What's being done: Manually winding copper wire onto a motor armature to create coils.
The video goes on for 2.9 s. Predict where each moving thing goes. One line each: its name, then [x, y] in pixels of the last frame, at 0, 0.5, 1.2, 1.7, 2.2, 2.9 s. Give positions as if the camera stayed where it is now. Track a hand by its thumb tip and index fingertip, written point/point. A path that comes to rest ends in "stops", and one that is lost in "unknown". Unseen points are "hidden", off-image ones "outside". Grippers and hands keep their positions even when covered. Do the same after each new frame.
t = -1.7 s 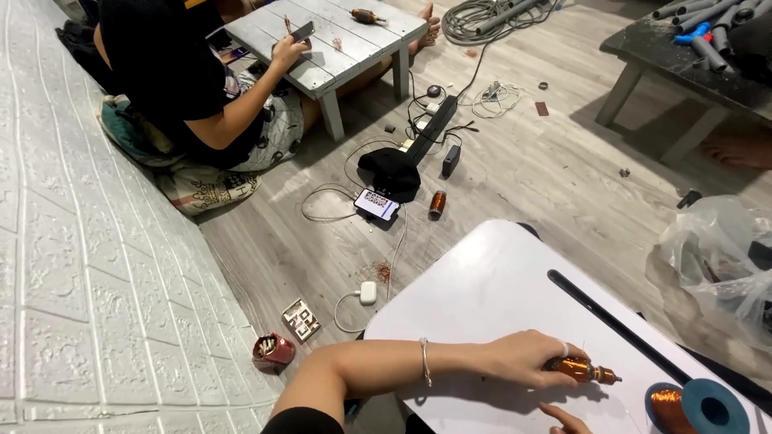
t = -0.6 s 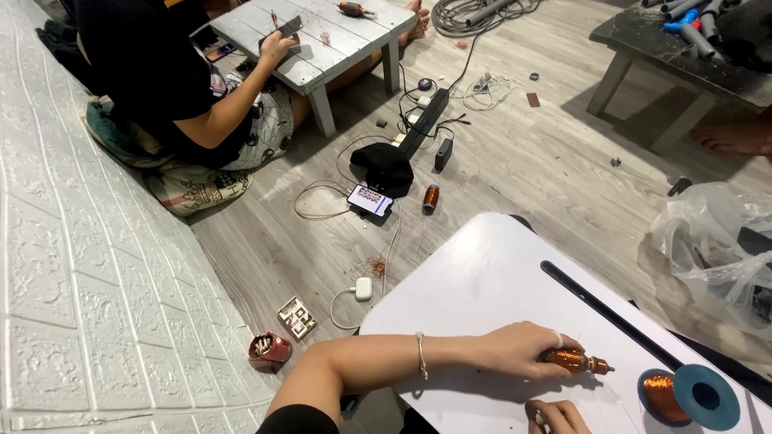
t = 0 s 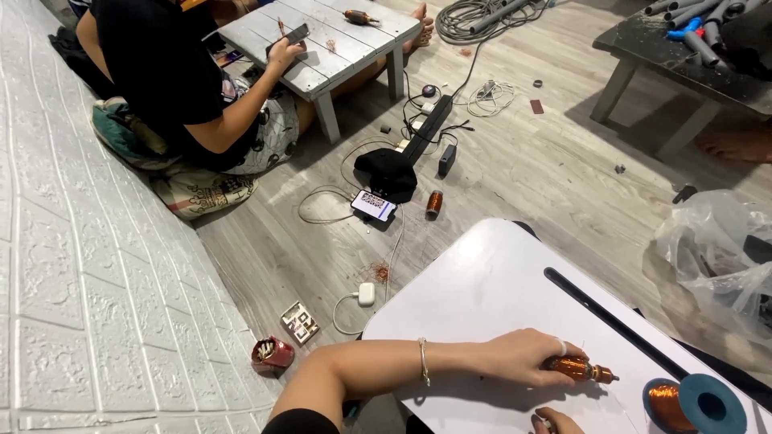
right hand: [538, 419]/[539, 416] [547, 424]/[537, 421] [540, 433]/[534, 419] outside/[533, 426] outside outside

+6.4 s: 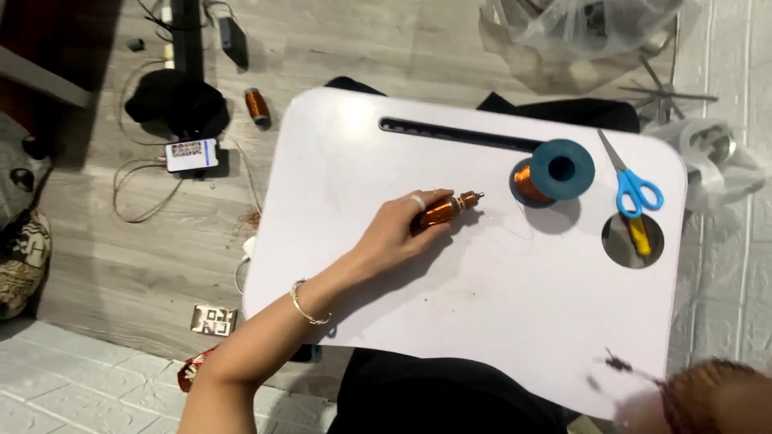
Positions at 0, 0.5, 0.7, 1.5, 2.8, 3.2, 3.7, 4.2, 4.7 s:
copper-wound motor armature: [442, 211] [489, 133] [516, 108] [532, 129] [541, 131] [543, 135] stops
left hand: [448, 224]/[451, 188] [484, 174]/[499, 87] [491, 164]/[514, 50] [509, 187]/[522, 54] [516, 179]/[526, 67] [509, 183]/[523, 73] [515, 172]/[506, 69] [510, 169]/[501, 95] [508, 176]/[509, 106]

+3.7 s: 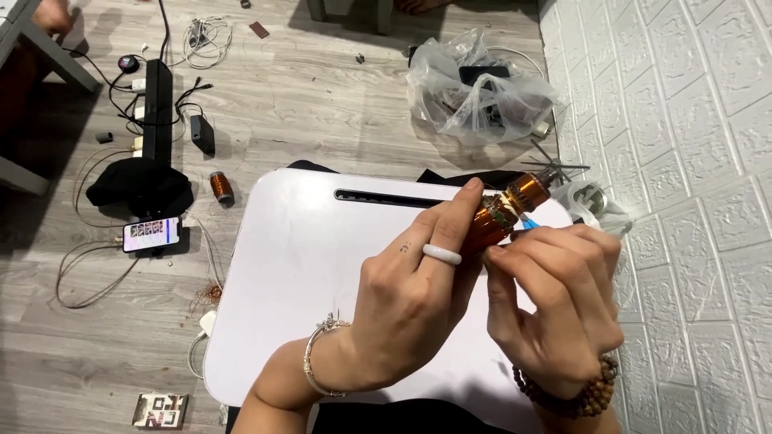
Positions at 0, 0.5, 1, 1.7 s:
copper-wound motor armature: [496, 217] [494, 217] [496, 218] [495, 236]
left hand: [481, 241]/[474, 175] [476, 239]/[470, 190] [475, 245]/[474, 197] [470, 255]/[480, 210]
right hand: [490, 251]/[494, 252] [479, 250]/[495, 237] [486, 261]/[489, 237] [508, 242]/[518, 234]

